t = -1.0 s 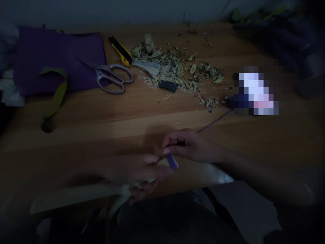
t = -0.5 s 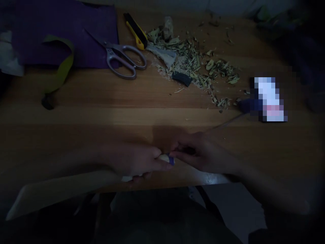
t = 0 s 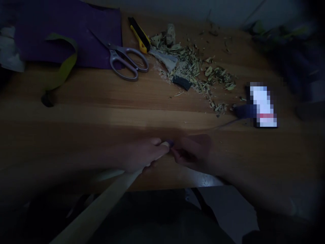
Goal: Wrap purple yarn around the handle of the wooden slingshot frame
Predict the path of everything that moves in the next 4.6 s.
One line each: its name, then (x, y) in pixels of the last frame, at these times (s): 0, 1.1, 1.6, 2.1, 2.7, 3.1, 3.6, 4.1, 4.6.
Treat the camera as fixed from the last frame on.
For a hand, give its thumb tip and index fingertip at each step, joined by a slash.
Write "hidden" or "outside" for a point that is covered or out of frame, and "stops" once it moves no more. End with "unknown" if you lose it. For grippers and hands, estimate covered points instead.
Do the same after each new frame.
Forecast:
wooden slingshot frame: (135, 173) (149, 167) (149, 169) (149, 170) (152, 169) (147, 169) (145, 166) (146, 177) (127, 180)
left hand: (172, 147)/(163, 157) (174, 128)/(172, 149) unknown
right hand: (178, 151)/(178, 155) (181, 138)/(186, 141) unknown

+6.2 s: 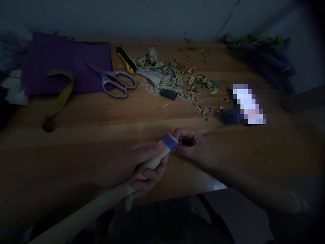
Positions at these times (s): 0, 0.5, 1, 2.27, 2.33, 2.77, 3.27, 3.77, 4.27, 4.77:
wooden slingshot frame: (131, 185) (125, 194) (131, 192) (133, 183) (133, 183) (130, 177) (132, 179) (134, 181) (135, 180) (138, 176)
left hand: (165, 143)/(164, 165) (172, 170)/(159, 184) (167, 159)/(157, 173) (161, 142)/(162, 165) (161, 141)/(160, 164) (164, 145)/(166, 174) unknown
right hand: (166, 151)/(176, 150) (164, 161)/(163, 160) (164, 160)/(165, 158) (170, 153)/(182, 157) (171, 152)/(183, 155) (169, 154)/(172, 154) (161, 161)/(166, 162) (166, 153)/(169, 154) (167, 152)/(171, 155) (167, 150)/(173, 153)

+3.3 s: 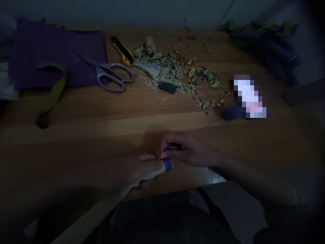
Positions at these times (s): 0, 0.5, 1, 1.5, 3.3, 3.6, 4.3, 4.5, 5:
wooden slingshot frame: (131, 175) (133, 176) (134, 175) (136, 171) (132, 174) (133, 173) (137, 173) (139, 172) (131, 187)
right hand: (160, 156)/(165, 157) (165, 148)/(168, 149) (166, 147)/(170, 150) (166, 145)/(172, 148) (167, 151)/(172, 151) (169, 152)/(174, 154) (168, 150)/(178, 148) (167, 152)/(177, 148) (164, 156)/(163, 155)

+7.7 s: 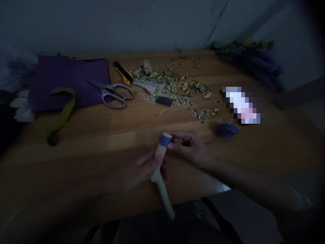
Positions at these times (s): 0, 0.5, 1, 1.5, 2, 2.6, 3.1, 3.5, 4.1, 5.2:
wooden slingshot frame: (155, 175) (146, 173) (140, 174) (139, 175) (138, 175) (135, 177) (136, 180) (132, 180) (130, 178) (129, 181)
left hand: (162, 158)/(167, 173) (157, 154)/(153, 166) (152, 158)/(148, 166) (152, 155)/(147, 165) (153, 157)/(148, 169) (148, 144)/(144, 171) (149, 148)/(157, 161) (146, 149)/(147, 168) (146, 148)/(144, 167) (144, 149)/(141, 169)
right hand: (164, 147)/(157, 138) (164, 139)/(170, 142) (159, 148)/(166, 149) (158, 151)/(165, 152) (157, 151)/(164, 154) (159, 154)/(166, 157) (159, 153)/(165, 157) (161, 160)/(162, 165) (162, 160)/(157, 150) (163, 168)/(149, 147)

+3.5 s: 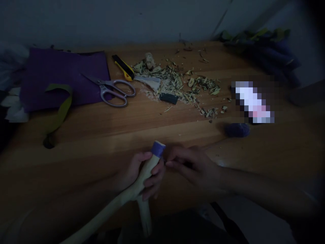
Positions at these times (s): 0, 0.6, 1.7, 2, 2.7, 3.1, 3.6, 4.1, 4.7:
wooden slingshot frame: (137, 188) (135, 186) (135, 190) (136, 190) (141, 200) stops
left hand: (152, 152)/(154, 174) (151, 151)/(150, 173) (149, 153)/(147, 176) (152, 154)/(151, 177) (164, 165)/(159, 190) (166, 165)/(160, 190) stops
right hand: (168, 165)/(170, 169) (169, 164)/(164, 153) (172, 174)/(156, 151) (173, 168)/(159, 157) (169, 167)/(164, 154) (170, 167)/(165, 157) (170, 165)/(166, 158) (170, 167)/(165, 157) (169, 175)/(165, 155)

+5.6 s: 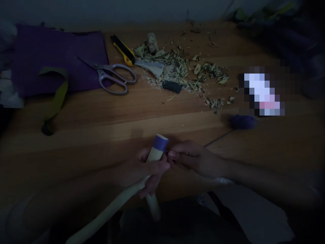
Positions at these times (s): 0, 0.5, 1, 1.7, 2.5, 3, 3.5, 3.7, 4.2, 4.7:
wooden slingshot frame: (142, 185) (141, 184) (137, 185) (128, 205) (136, 189) (141, 182) (145, 184) (145, 182) (144, 187) (145, 188)
right hand: (168, 155)/(178, 170) (166, 156)/(175, 168) (171, 164)/(177, 164) (167, 180)/(167, 184) (176, 162)/(179, 169) (178, 160)/(183, 165) (174, 160)/(181, 163) (174, 157)/(183, 160) (171, 167)/(176, 170) (167, 162)/(178, 165)

